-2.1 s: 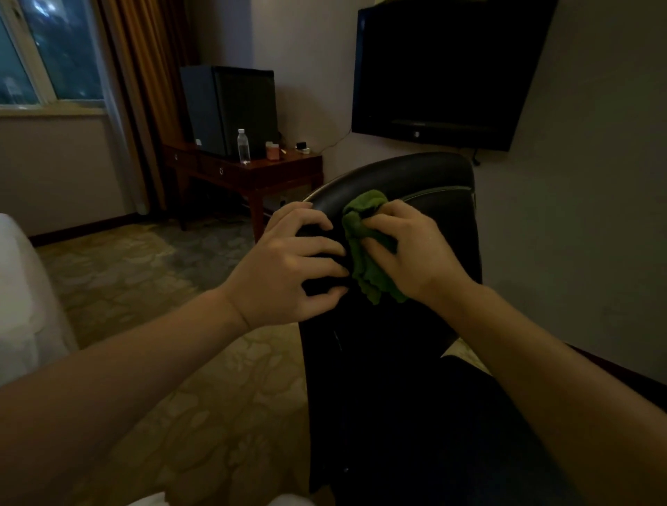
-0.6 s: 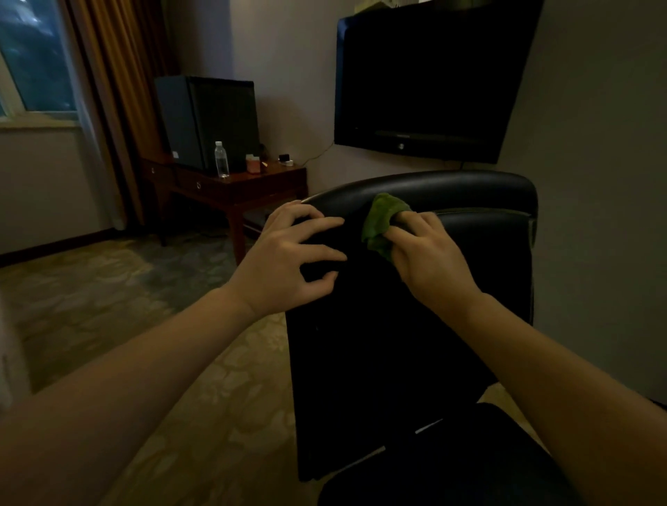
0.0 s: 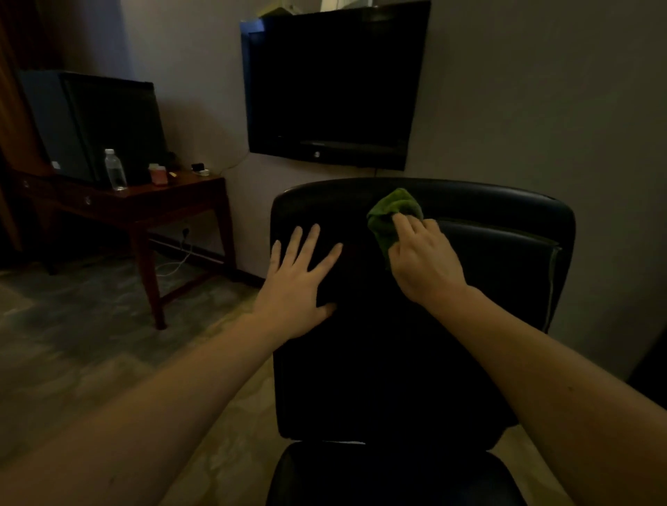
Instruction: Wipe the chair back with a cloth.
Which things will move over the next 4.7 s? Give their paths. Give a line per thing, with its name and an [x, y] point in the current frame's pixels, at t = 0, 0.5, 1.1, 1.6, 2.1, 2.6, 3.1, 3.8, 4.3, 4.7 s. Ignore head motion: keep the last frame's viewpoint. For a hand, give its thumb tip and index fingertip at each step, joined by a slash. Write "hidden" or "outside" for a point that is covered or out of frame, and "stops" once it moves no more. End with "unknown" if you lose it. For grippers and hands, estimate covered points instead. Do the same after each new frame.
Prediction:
green cleaning cloth: [392, 217] [495, 236] [608, 255] outside outside outside outside outside outside outside
black leather office chair: [401, 339] [520, 361] outside outside outside outside outside outside outside outside
left hand: [338, 304]/[339, 240] [467, 248]/[456, 216] [595, 281]/[591, 246] outside outside outside outside outside outside outside
right hand: [392, 239]/[392, 217] [503, 260]/[496, 225] outside outside outside outside outside outside outside outside

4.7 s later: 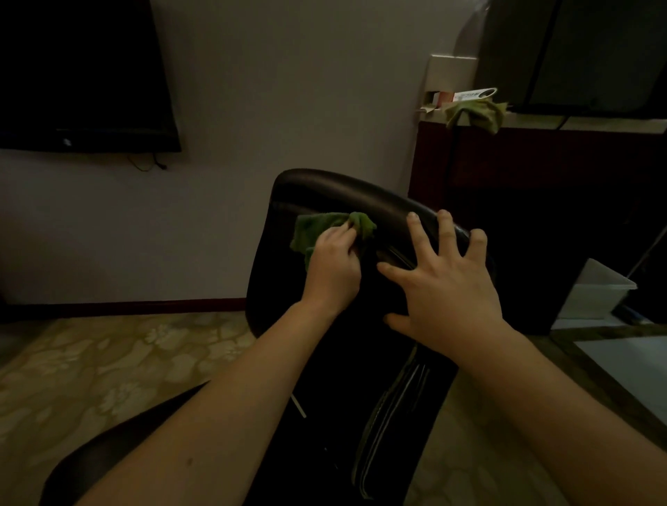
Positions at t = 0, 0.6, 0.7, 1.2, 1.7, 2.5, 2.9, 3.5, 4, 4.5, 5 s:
green cleaning cloth: [331, 225] [338, 230] [350, 240] [357, 244] [368, 253] [370, 249] [386, 267] [387, 272] [394, 275] [401, 283] [401, 300]
black leather office chair: [344, 339] [352, 345] [356, 352] [360, 363] [358, 370] [357, 373] [368, 393] [375, 390] [379, 396] [383, 398] [363, 370]
left hand: [349, 246]/[361, 235] [355, 251]/[365, 234] [370, 266]/[379, 246] [382, 263]/[390, 239] [395, 267]/[400, 255] [384, 262]/[383, 248] [413, 288]/[402, 266] [423, 295]/[422, 279] [425, 298]/[421, 279] [416, 312]/[417, 288] [420, 342]/[422, 317]
right hand: [381, 314]/[377, 255] [387, 326]/[384, 269] [386, 330]/[384, 275] [397, 353]/[401, 289] [398, 351]/[404, 307] [379, 360]/[390, 310] [406, 367]/[395, 324] [432, 398]/[417, 362] [478, 433]/[443, 418] [522, 382]/[526, 324] [501, 337]/[460, 331]

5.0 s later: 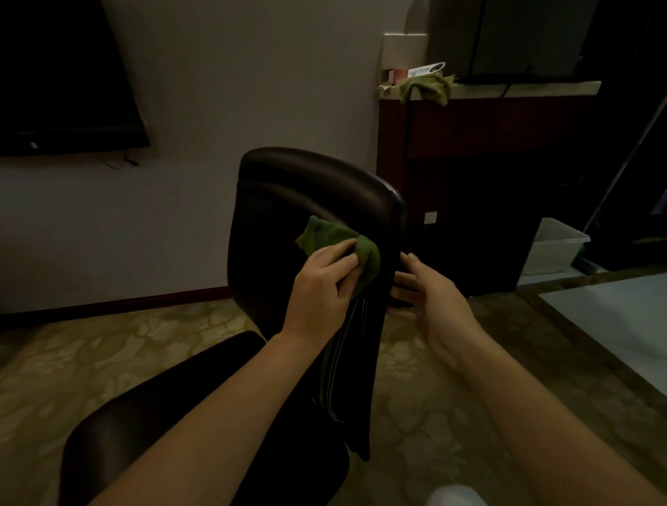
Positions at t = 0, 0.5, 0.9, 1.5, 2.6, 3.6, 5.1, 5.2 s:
green cleaning cloth: [340, 240] [334, 229] [323, 267] [321, 276] [317, 292] [321, 284] [323, 329] [327, 317]
left hand: [356, 270]/[358, 252] [352, 258]/[356, 243] [336, 302]/[341, 287] [334, 307]/[337, 294] [326, 321]/[331, 303] [329, 313]/[332, 297] [309, 337]/[314, 322] [316, 325]/[319, 310]
right hand: [410, 255]/[381, 255] [385, 251]/[372, 267] [385, 253]/[370, 270] [386, 262]/[372, 279] [391, 301]/[373, 308] [376, 297]/[372, 317] [378, 308]/[372, 326] [376, 308]/[370, 327]

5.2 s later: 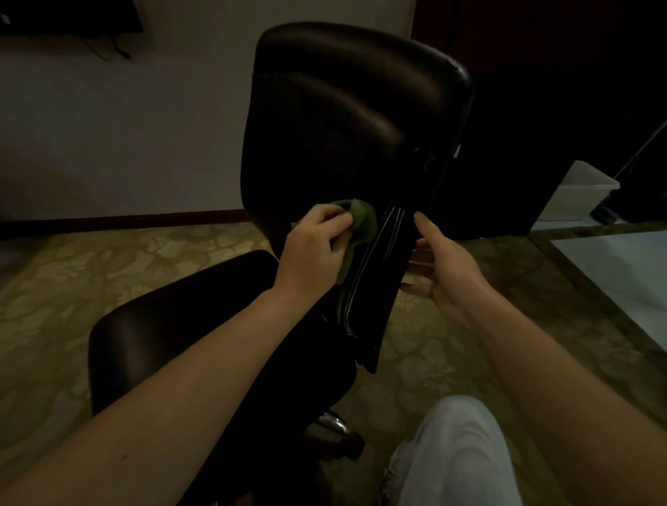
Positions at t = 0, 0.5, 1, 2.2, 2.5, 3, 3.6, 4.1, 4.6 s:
green cleaning cloth: [357, 224] [350, 272] [356, 238] [350, 276] [349, 276] [349, 282] [343, 290] [340, 328] [339, 321]
black leather office chair: [338, 191] [339, 194] [341, 199] [344, 198] [341, 199] [340, 196] [346, 201] [352, 209] [349, 211]
left hand: [345, 232]/[348, 217] [339, 280]/[345, 268] [350, 249]/[348, 226] [345, 284]/[346, 273] [341, 283]/[336, 258] [347, 289]/[348, 273] [338, 291]/[341, 279] [333, 328]/[339, 321] [334, 318]/[335, 303]
right hand: [416, 216]/[402, 240] [416, 217]/[400, 240] [414, 216]/[390, 239] [412, 229]/[395, 254] [412, 239]/[395, 256] [402, 251]/[391, 271] [406, 260]/[393, 280] [403, 272]/[392, 294] [399, 282]/[385, 291]

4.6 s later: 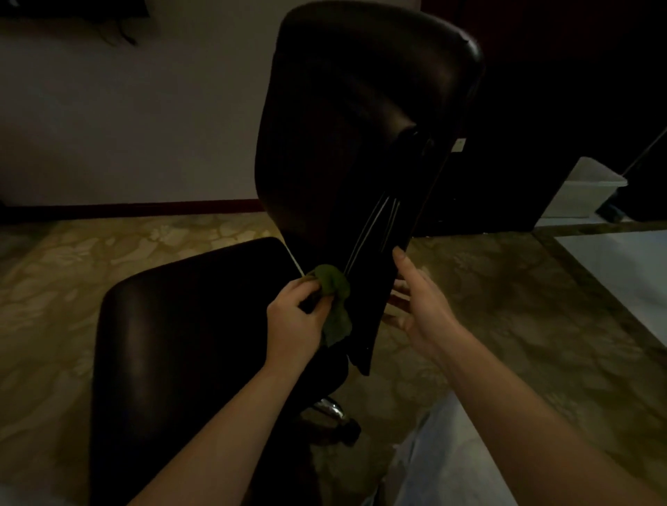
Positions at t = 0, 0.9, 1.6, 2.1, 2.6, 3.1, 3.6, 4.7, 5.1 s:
green cleaning cloth: [333, 296] [328, 316] [332, 335] [334, 362] [312, 255] [376, 185] [373, 185] [375, 188] [365, 216]
black leather office chair: [346, 185] [344, 187] [344, 188] [344, 188] [343, 179] [350, 171] [353, 164] [349, 172] [346, 180]
left hand: [329, 293]/[331, 278] [323, 316]/[319, 292] [322, 328]/[321, 310] [323, 354]/[331, 342] [311, 244]/[311, 225] [384, 192]/[373, 178] [381, 198]/[372, 193] [378, 197]/[369, 187] [361, 225]/[355, 217]
right hand: [393, 255]/[381, 267] [392, 263]/[380, 272] [393, 262]/[379, 276] [395, 261]/[382, 273] [426, 193]/[406, 198] [431, 173]/[408, 192] [432, 174]/[407, 193] [427, 181]/[407, 209] [422, 192]/[406, 220]

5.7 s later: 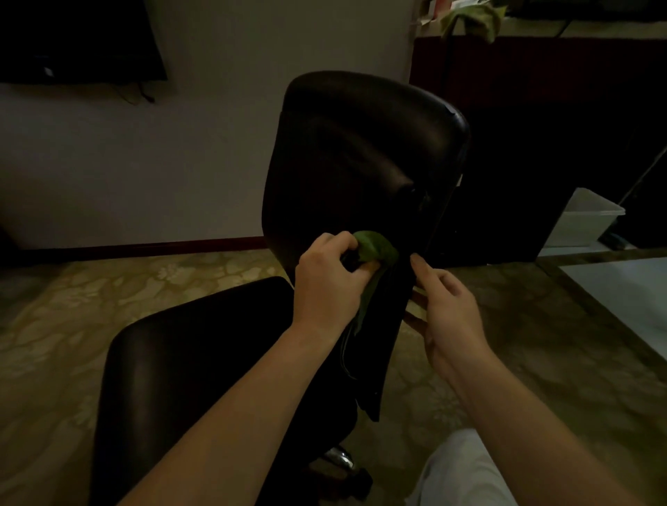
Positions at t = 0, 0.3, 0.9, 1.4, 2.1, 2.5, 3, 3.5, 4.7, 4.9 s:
green cleaning cloth: [374, 257] [360, 287] [367, 272] [346, 313] [360, 281] [343, 302] [357, 286] [348, 286] [356, 295] [351, 308]
left hand: [374, 261]/[364, 255] [359, 290]/[352, 287] [368, 273]/[359, 265] [347, 315]/[341, 309] [362, 282]/[353, 275] [349, 295]/[341, 281] [360, 284]/[352, 265] [351, 287]/[344, 268] [356, 297]/[351, 274] [352, 312]/[347, 288]
right hand: [414, 259]/[404, 271] [408, 268]/[405, 268] [405, 279]/[403, 281] [404, 283]/[401, 286] [407, 280]/[400, 292] [404, 277]/[391, 291] [404, 282]/[392, 295] [406, 277]/[391, 289] [405, 285]/[391, 302] [403, 285]/[391, 301]

